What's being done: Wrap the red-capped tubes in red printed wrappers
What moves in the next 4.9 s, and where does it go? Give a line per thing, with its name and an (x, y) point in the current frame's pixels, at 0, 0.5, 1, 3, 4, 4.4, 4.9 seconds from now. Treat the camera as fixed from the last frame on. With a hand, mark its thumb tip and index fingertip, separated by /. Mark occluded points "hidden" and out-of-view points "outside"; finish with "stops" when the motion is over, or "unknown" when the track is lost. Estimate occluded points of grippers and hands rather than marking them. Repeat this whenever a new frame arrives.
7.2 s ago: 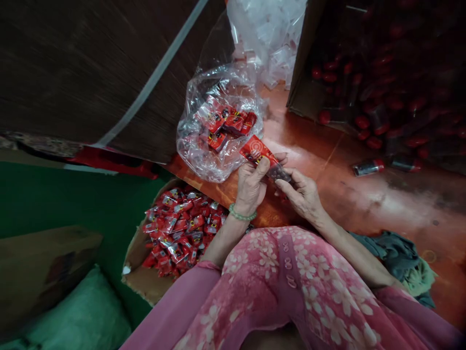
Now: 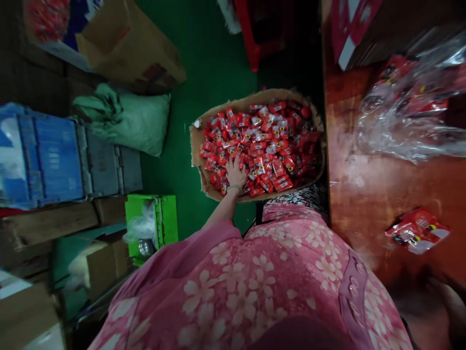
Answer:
red printed wrapper: (420, 233) (420, 233) (420, 233) (420, 233) (420, 233) (450, 236) (424, 223)
left hand: (248, 166)/(241, 160) (305, 155)/(285, 165) outside (418, 221)/(425, 219) (444, 223)/(429, 219) outside/(447, 221) (453, 240)/(426, 228)

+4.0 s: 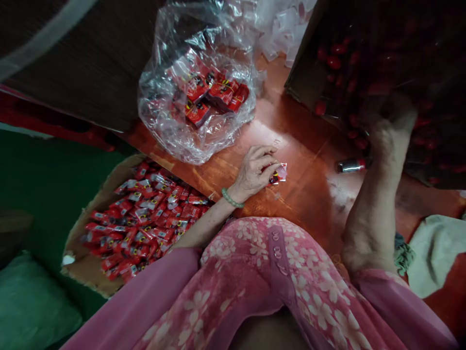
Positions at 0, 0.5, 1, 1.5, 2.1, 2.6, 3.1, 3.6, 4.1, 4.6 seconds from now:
red-capped tube: hidden (318, 166) (288, 171) (279, 178) (282, 189) (282, 195) (294, 188) (283, 201) stops
red printed wrapper: (277, 174) (278, 173) (264, 178) (256, 185) (264, 190) (259, 196) (263, 194) (262, 201) (265, 200) (266, 200)
left hand: (278, 164)/(277, 166) (278, 159)/(275, 164) (274, 179)/(273, 176) (263, 195)/(259, 198) (265, 195)/(264, 193) (269, 199)/(265, 197) (272, 199)/(266, 199) (274, 206)/(267, 205) stops
right hand: (367, 104)/(361, 103) (296, 170)/(298, 162) (268, 179)/(277, 171) (263, 189)/(267, 171) (275, 203)/(262, 186) (275, 203)/(266, 200) (281, 201)/(276, 190) (274, 212)/(272, 207) (275, 213)/(267, 205) (276, 212)/(277, 209)

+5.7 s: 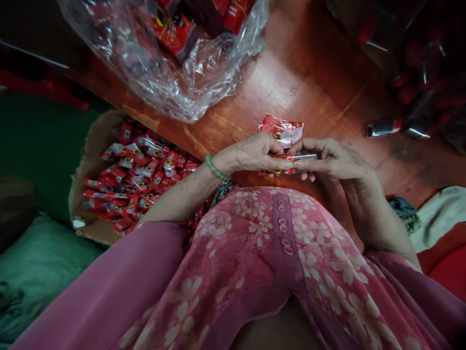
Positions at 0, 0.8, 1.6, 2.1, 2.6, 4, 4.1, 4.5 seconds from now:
red-capped tube: (300, 159) (290, 122) (299, 104) (303, 112) (291, 96) (292, 87) (287, 87) (287, 89)
red printed wrapper: (281, 162) (274, 110) (286, 83) (297, 79) (280, 61) (274, 63) (267, 70) (269, 69)
left hand: (297, 170)/(284, 172) (291, 120)/(287, 133) (299, 80)/(296, 115) (314, 90)/(299, 125) (305, 58)/(309, 93) (291, 79)/(306, 92) unknown
right hand: (294, 165)/(290, 162) (296, 120)/(291, 126) (313, 91)/(305, 98) (329, 85)/(312, 104) (296, 115)/(294, 104) (300, 97)/(303, 94) (297, 99)/(299, 96) (291, 103)/(295, 98)

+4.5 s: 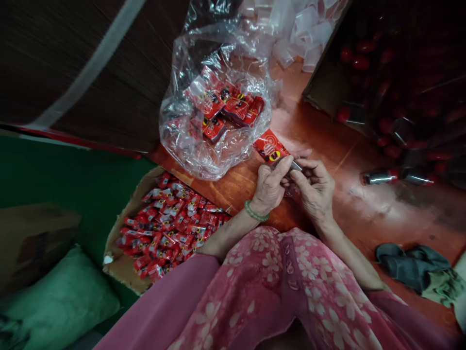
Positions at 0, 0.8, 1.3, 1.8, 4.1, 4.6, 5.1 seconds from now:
red-capped tube: (287, 161) (282, 159) (280, 173) hidden hidden hidden hidden
red printed wrapper: (273, 151) (276, 153) (279, 170) hidden hidden hidden hidden
left hand: (293, 155)/(300, 161) (284, 152)/(300, 157) (285, 175)/(298, 185) unknown
right hand: (290, 172)/(294, 166) (283, 167)/(294, 164) (277, 194)/(296, 184) (294, 201)/(292, 184) unknown

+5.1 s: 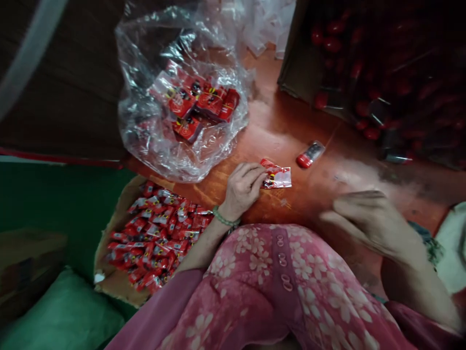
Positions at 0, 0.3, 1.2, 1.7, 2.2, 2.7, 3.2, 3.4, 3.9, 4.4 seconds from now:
red-capped tube: (310, 155) (309, 156) (300, 195) (294, 200) (293, 198) (290, 184) (280, 176) (279, 176) (275, 171) (266, 170)
red printed wrapper: (276, 178) (276, 178) (275, 186) (275, 195) (274, 196) (272, 180) (256, 163) (257, 161) (254, 154) (245, 156)
left hand: (266, 175)/(268, 173) (267, 175)/(269, 174) (281, 195)/(277, 193) (286, 203)/(286, 194) (285, 203)/(287, 190) (284, 193)/(278, 167) (268, 172)/(266, 180) (269, 169)/(267, 175) (266, 166)/(266, 171) (259, 159)/(266, 157)
right hand: (323, 206)/(341, 218) (328, 169)/(314, 152) (301, 201)/(291, 191) (297, 203)/(284, 194) (292, 203)/(288, 199) (289, 195)/(283, 186) (282, 185)/(276, 174) (282, 183)/(278, 173) (276, 180)/(275, 164) (268, 181)/(267, 161)

